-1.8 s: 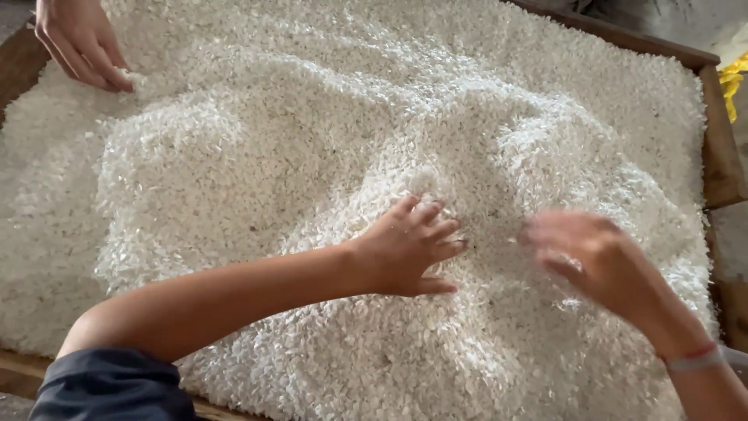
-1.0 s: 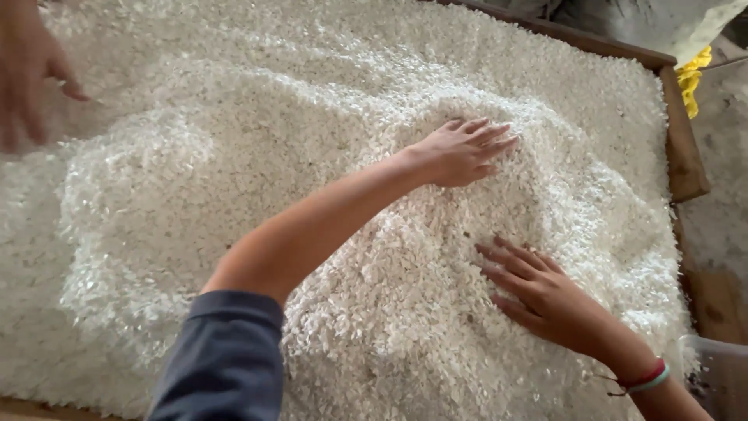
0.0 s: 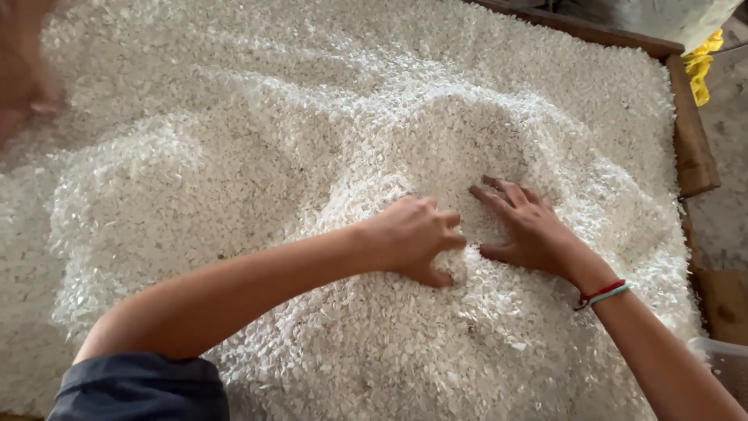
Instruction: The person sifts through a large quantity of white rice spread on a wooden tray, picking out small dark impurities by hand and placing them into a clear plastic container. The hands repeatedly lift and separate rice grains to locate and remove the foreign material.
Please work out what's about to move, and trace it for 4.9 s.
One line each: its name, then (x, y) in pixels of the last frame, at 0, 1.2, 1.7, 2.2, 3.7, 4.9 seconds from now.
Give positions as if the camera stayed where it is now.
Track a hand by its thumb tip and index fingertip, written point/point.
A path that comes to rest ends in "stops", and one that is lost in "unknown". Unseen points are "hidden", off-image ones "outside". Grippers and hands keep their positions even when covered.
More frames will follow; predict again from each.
white rice grains: (444, 222) (422, 235) (411, 252) (426, 264) (463, 249) (419, 195)
left hand: (445, 286)/(455, 246) (449, 226)/(468, 224) (420, 243)/(432, 239) (422, 300)/(403, 239) (558, 187)/(546, 150) (436, 85)/(436, 86)
right hand: (473, 259)/(471, 192) (577, 263)/(548, 254) (558, 304)/(546, 283) (532, 358)/(541, 289) (507, 408)/(494, 372) (527, 383)/(511, 375)

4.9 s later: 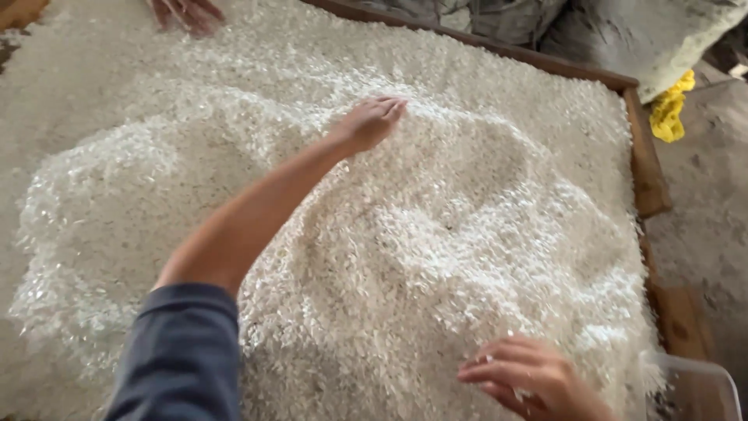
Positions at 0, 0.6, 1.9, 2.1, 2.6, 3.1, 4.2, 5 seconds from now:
white rice grains: (392, 210) (400, 236) (408, 245) (408, 245) (408, 245) (408, 245) (525, 309) (506, 261)
small dark impurity: hidden hidden (458, 217) (478, 238) (525, 346) (577, 401) outside hidden
left hand: (404, 108)/(407, 109) (457, 223)/(463, 222) (456, 218)/(460, 218) (474, 242)/(476, 242) (526, 350)/(523, 336) (569, 407)/(562, 370) (646, 350)/(646, 329) (598, 264)/(556, 240)
right hand: (478, 389)/(462, 381) (480, 370)/(463, 361) (478, 373)/(464, 360) (483, 348)/(476, 323) (540, 361)/(539, 351) (595, 417)/(593, 408) outside outside

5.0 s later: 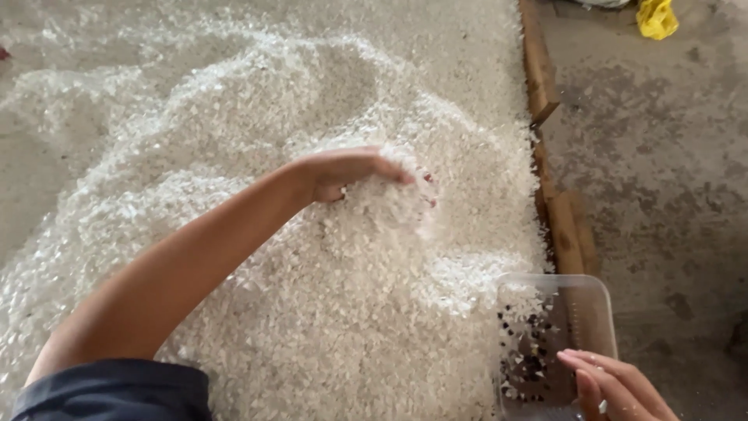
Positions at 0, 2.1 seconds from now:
white rice grains: (392, 199) (249, 189)
left hand: (412, 181)/(405, 164) (297, 243)/(309, 204)

